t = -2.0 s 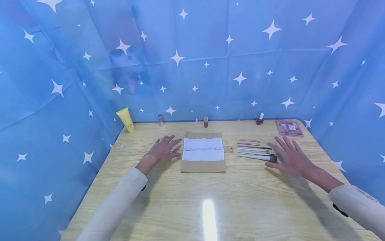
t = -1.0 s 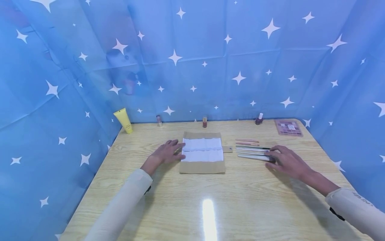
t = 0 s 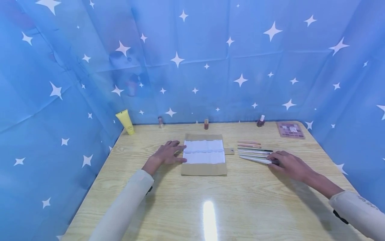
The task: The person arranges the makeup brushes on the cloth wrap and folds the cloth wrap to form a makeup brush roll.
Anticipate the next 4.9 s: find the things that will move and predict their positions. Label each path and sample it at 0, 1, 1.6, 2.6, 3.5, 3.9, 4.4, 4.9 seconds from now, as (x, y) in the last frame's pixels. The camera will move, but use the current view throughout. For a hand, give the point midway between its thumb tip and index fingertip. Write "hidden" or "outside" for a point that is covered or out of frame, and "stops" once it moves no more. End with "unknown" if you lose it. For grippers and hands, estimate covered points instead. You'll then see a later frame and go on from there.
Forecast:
large white-handled powder brush: (260, 160) (252, 152) (242, 147) (214, 141) (193, 136) (189, 135) (188, 136) (188, 138)
right hand: (274, 163) (263, 142) (248, 136) (222, 128) (199, 125) (196, 123) (193, 126) (193, 130)

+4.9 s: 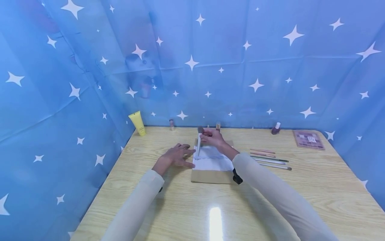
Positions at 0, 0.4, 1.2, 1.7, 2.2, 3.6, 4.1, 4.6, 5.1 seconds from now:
large white-handled powder brush: (199, 143) (199, 145) (199, 153) (198, 157) stops
right hand: (205, 134) (205, 138) (205, 147) (204, 153) (204, 155) (209, 152) (221, 152) (234, 153) (247, 154)

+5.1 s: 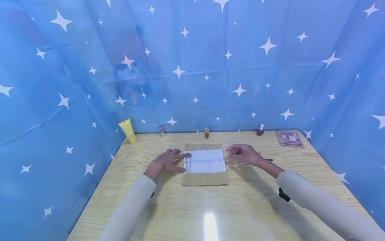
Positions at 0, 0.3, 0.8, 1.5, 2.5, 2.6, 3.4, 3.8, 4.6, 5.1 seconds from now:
slim white brush with brown tip: (258, 164) (258, 164) (258, 164) (255, 163) (256, 161) (256, 160) (242, 150) (230, 150) (207, 143) (197, 141)
right hand: (234, 154) (244, 152) (265, 156) (271, 164) (270, 160) (269, 159) (249, 147) (238, 142) (214, 134) (204, 132)

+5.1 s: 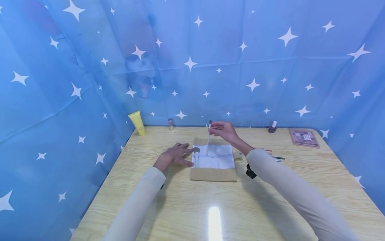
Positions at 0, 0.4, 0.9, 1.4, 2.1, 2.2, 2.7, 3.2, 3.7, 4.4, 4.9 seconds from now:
slim white brush with brown tip: (208, 138) (205, 139) (205, 141) (206, 144) (205, 154) (206, 155) (206, 157) stops
right hand: (214, 128) (211, 129) (211, 133) (211, 137) (210, 147) (210, 148) (211, 153) (211, 153) (212, 153) (217, 156) (227, 156)

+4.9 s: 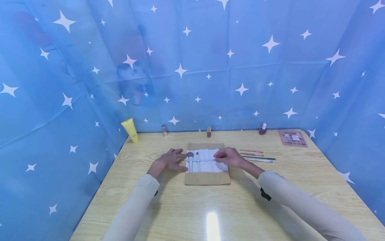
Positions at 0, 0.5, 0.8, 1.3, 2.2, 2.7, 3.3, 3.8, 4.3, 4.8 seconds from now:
slim pale lavender-white brush: (258, 160) (258, 160) (258, 160) (258, 160) (257, 162) (258, 168) (255, 157) (245, 153) (230, 149) (217, 146)
right hand: (220, 159) (234, 158) (245, 156) (262, 157) (272, 166) (274, 167) (266, 152) (254, 143) (238, 137) (224, 135)

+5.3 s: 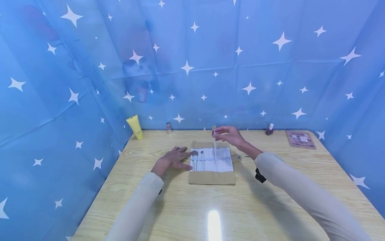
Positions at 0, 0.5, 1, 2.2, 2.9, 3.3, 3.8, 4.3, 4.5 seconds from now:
slim pale lavender-white brush: (215, 145) (211, 143) (211, 144) (211, 159) (211, 162) stops
right hand: (219, 133) (216, 132) (216, 134) (215, 149) (215, 155) (216, 157) (220, 157) (232, 155) (239, 153)

